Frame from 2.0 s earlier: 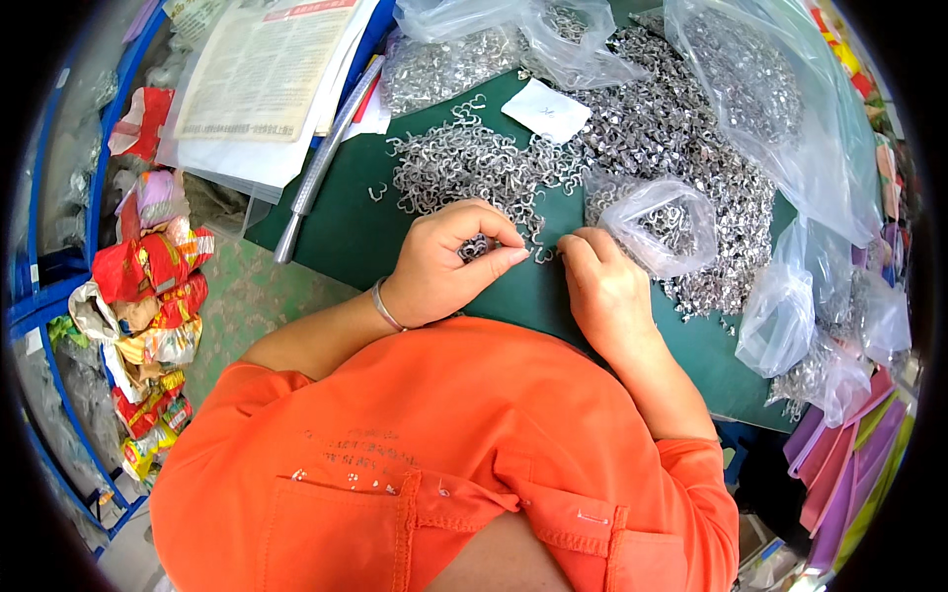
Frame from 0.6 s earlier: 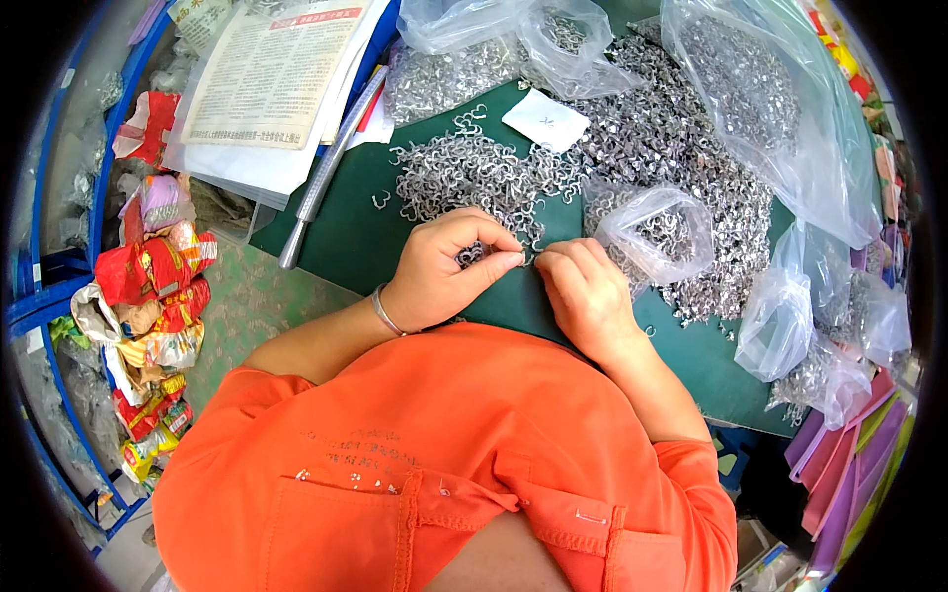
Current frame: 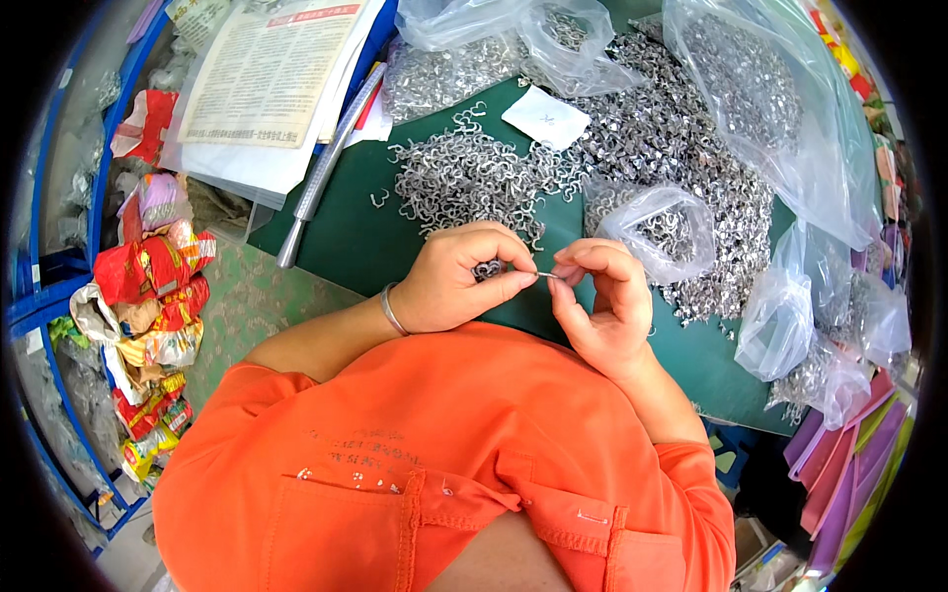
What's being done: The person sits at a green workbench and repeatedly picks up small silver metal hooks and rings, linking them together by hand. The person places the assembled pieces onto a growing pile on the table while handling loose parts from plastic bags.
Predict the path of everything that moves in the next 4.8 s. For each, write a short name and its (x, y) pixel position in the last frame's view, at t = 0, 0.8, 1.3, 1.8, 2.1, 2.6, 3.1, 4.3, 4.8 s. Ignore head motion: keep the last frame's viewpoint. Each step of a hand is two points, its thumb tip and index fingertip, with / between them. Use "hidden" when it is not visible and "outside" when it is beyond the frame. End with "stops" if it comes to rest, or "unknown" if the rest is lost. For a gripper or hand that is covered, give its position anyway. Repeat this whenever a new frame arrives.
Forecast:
handful of small silver metal parts: (490, 269) (470, 253) (463, 243) (491, 258) (485, 254) (484, 256) (491, 258) (473, 253) (487, 260)
small silver metal hook: hidden hidden hidden hidden hidden hidden hidden (565, 275) (541, 266)
left hand: (527, 281)/(525, 271) (509, 250)/(517, 254) (503, 237)/(508, 242) (524, 268)/(530, 245) (518, 259)/(522, 243) (517, 261)/(520, 247) (526, 268)/(526, 252) (515, 258)/(516, 248) (523, 272)/(525, 258)
right hand: (552, 280)/(573, 258) (649, 251)/(652, 242) (545, 268)/(537, 247) (558, 264)/(544, 248) (553, 265)/(541, 249) (561, 270)/(546, 251) (548, 262)/(545, 245) (666, 247)/(667, 235) (564, 284)/(553, 269)

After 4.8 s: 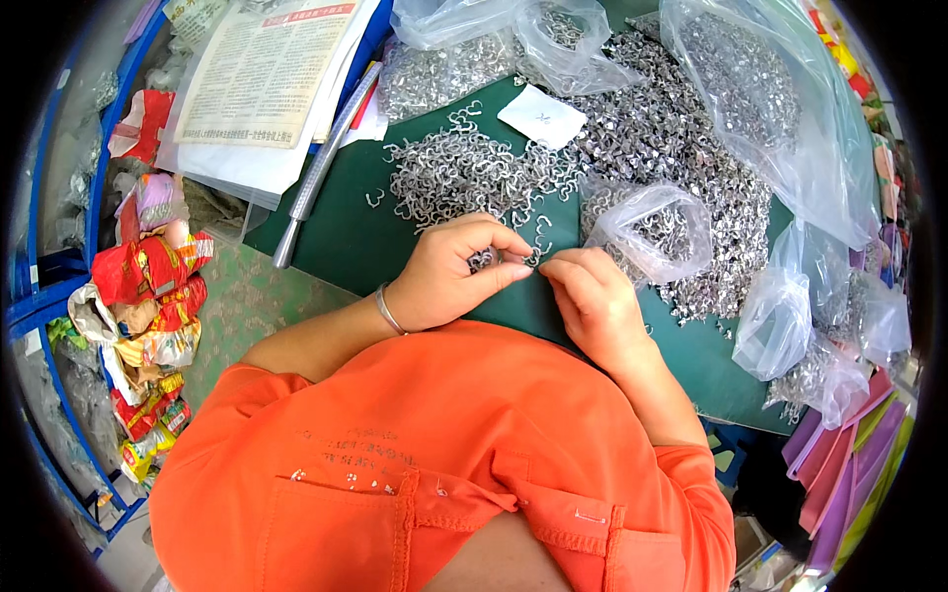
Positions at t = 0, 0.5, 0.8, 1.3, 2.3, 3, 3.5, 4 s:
handful of small silver metal parts: (483, 259) (491, 265) (489, 259) (487, 265) (480, 254) (482, 261) (474, 260) (467, 226)
left hand: (519, 271)/(521, 257) (526, 276)/(525, 265) (528, 277)/(526, 266) (527, 277)/(528, 265) (519, 264)/(518, 247) (524, 272)/(521, 260) (508, 267)/(505, 259) (482, 230)/(490, 236)
right hand: (561, 283)/(550, 268) (545, 276)/(550, 261) (550, 272)/(553, 260) (548, 278)/(563, 260) (546, 265)/(541, 244) (548, 273)/(561, 242) (559, 266)/(568, 244) (549, 261)/(536, 239)

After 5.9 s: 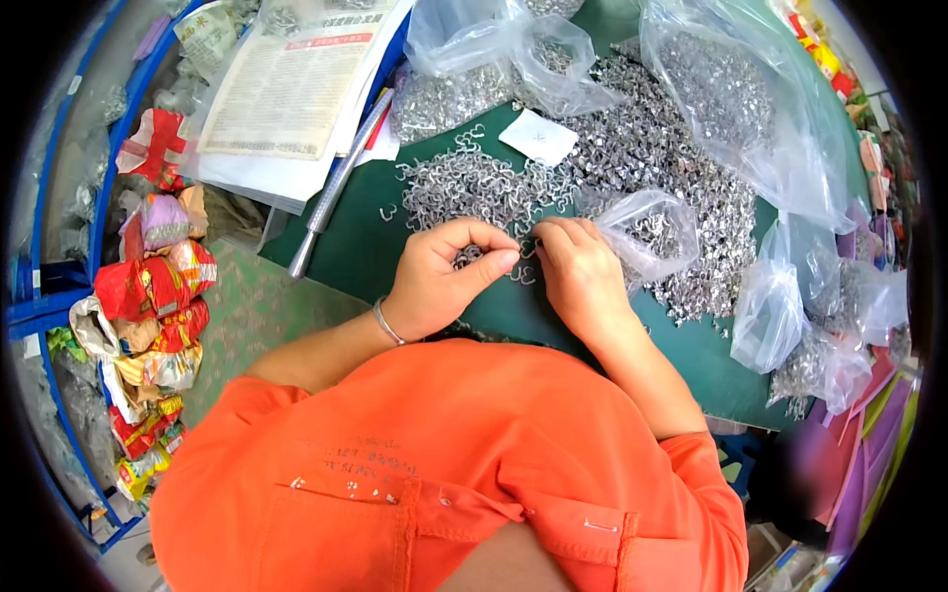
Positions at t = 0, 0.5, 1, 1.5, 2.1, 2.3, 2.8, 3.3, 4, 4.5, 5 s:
handful of small silver metal parts: (467, 256) (486, 269) (487, 273) (483, 266) (475, 263) (476, 267) (482, 274) (481, 263) (471, 240) (482, 254) (482, 266)
left hand: (507, 257)/(507, 252) (524, 281)/(523, 268) (529, 283)/(524, 274) (520, 272)/(517, 267) (513, 270)/(512, 264) (517, 272)/(514, 265) (516, 276)/(518, 268) (516, 270)/(516, 262) (488, 255)/(495, 238) (511, 269)/(516, 251) (518, 279)/(517, 270)
right hand: (555, 252)/(545, 236) (544, 280)/(558, 261) (543, 281)/(554, 265) (548, 278)/(553, 268) (540, 266)/(529, 247) (539, 264)/(531, 244) (540, 265)/(535, 253) (552, 274)/(571, 250) (531, 288)/(528, 271) (537, 281)/(546, 273) (543, 277)/(556, 267)

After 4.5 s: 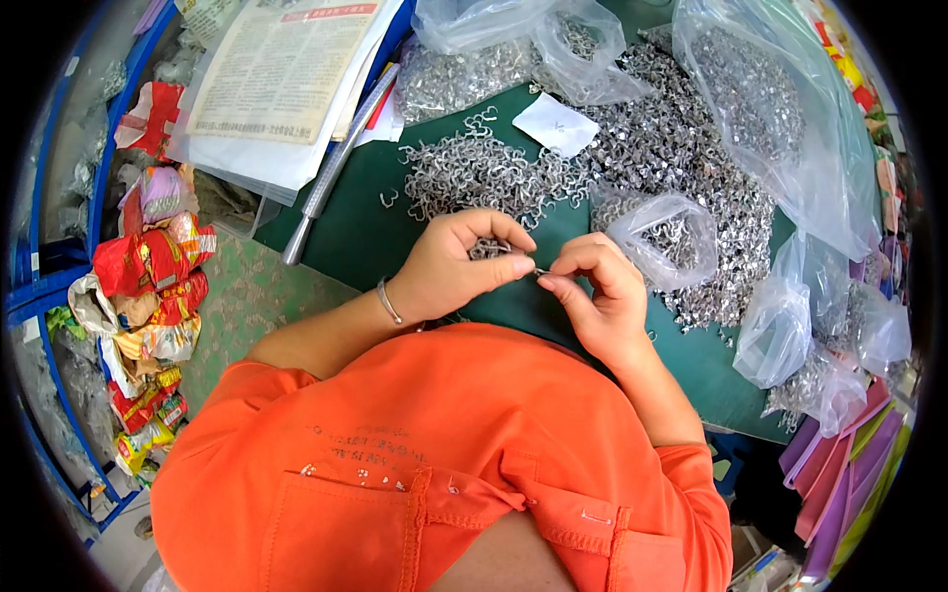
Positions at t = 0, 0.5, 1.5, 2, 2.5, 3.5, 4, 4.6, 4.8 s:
handful of small silver metal parts: (489, 249) (489, 261) (461, 235) (491, 257) (493, 264) (480, 251) (500, 265) (498, 270) (488, 262)
left hand: (520, 266)/(526, 248) (526, 278)/(526, 269) (501, 237)/(499, 231) (529, 272)/(529, 260) (532, 272)/(528, 263) (520, 257)/(520, 248) (533, 280)/(533, 269) (535, 281)/(533, 273) (529, 269)/(526, 262)
right hand: (546, 280)/(556, 274) (553, 278)/(568, 270) (532, 290)/(519, 271) (542, 274)/(560, 237) (547, 272)/(536, 255) (568, 275)/(561, 264) (554, 283)/(552, 253) (563, 282)/(579, 251) (623, 268)/(625, 259)

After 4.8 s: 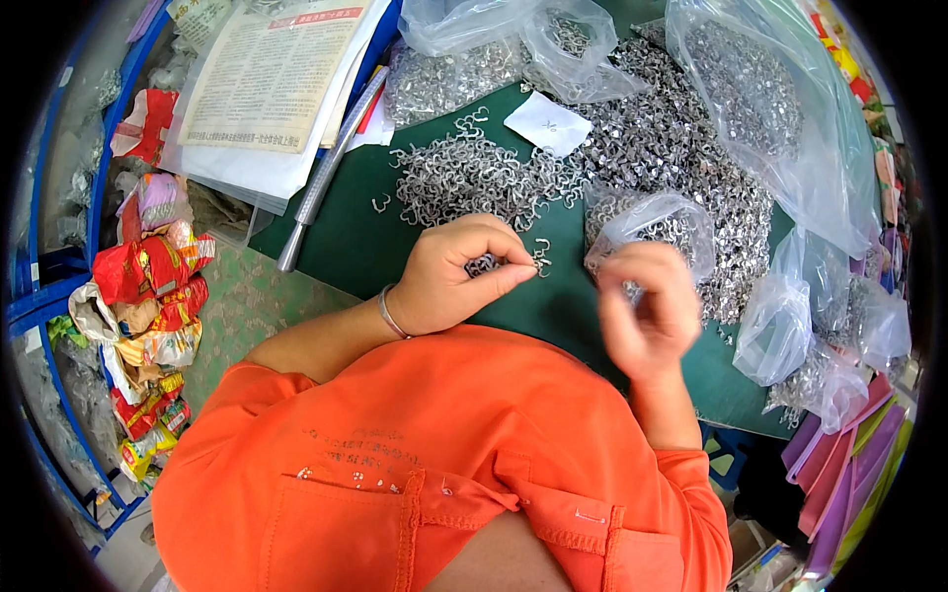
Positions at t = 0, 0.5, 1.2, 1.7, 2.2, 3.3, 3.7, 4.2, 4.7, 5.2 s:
handful of small silver metal parts: (481, 265) (473, 256) (484, 254) (483, 259) (463, 240) (463, 243) (486, 253) (488, 257) (482, 261) (469, 246)
small silver metal hook: hidden hidden hidden hidden (497, 292) (535, 264) (544, 259) (544, 262) (545, 266) hidden
left hand: (523, 271)/(520, 265) (512, 259)/(510, 251) (521, 261)/(519, 250) (521, 269)/(520, 259) (505, 243)/(503, 237) (506, 246)/(503, 242) (519, 263)/(520, 248) (524, 267)/(523, 257) (525, 272)/(525, 261) (508, 251)/(503, 246)
right hand: (617, 269)/(620, 261) (544, 255)/(554, 246) (540, 263)/(559, 217) (563, 275)/(578, 255) (540, 290)/(539, 280) (556, 275)/(537, 253) (555, 265)/(553, 245) (546, 271)/(561, 236) (554, 273)/(570, 252) (644, 261)/(645, 250)

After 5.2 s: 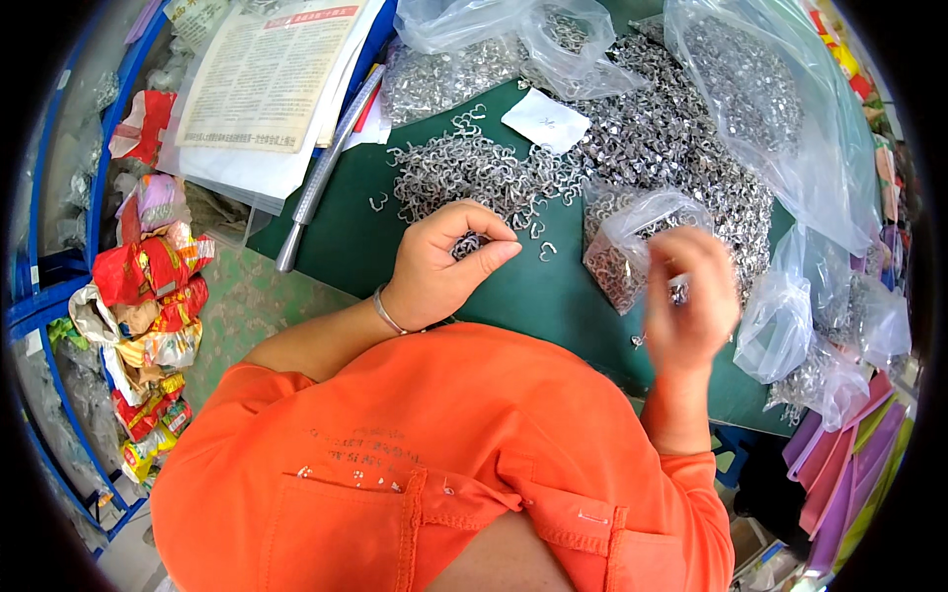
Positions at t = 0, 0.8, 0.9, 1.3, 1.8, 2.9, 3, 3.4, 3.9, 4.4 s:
handful of small silver metal parts: (468, 244) (479, 260) (480, 261) (466, 247) (470, 244) (483, 252) (474, 250) (436, 214) (438, 221) (446, 226)
small silver metal hook: (548, 250) (543, 269) (542, 270) hidden hidden hidden hidden hidden hidden hidden
small silver metal hook: hidden hidden hidden hidden hidden (545, 261) (588, 265) hidden hidden hidden
small cluster of silver metal hooks: hidden hidden hidden hidden hidden hidden hidden (477, 244) (529, 272) (524, 269)
left hand: (507, 249)/(502, 243) (525, 270)/(520, 261) (525, 270)/(520, 261) (510, 251)/(507, 243) (506, 250)/(506, 237) (523, 265)/(523, 251) (514, 254)/(512, 243) (469, 207)/(469, 198) (474, 216)/(474, 207) (485, 222)/(483, 215)
right hand: (645, 258)/(645, 247) (548, 277)/(565, 272) (549, 278)/(565, 273) (682, 254)/(683, 238) (545, 257)/(537, 238) (559, 273)/(575, 262) (604, 278)/(615, 274) (524, 281)/(507, 253) (563, 281)/(551, 257) (548, 254)/(543, 245)

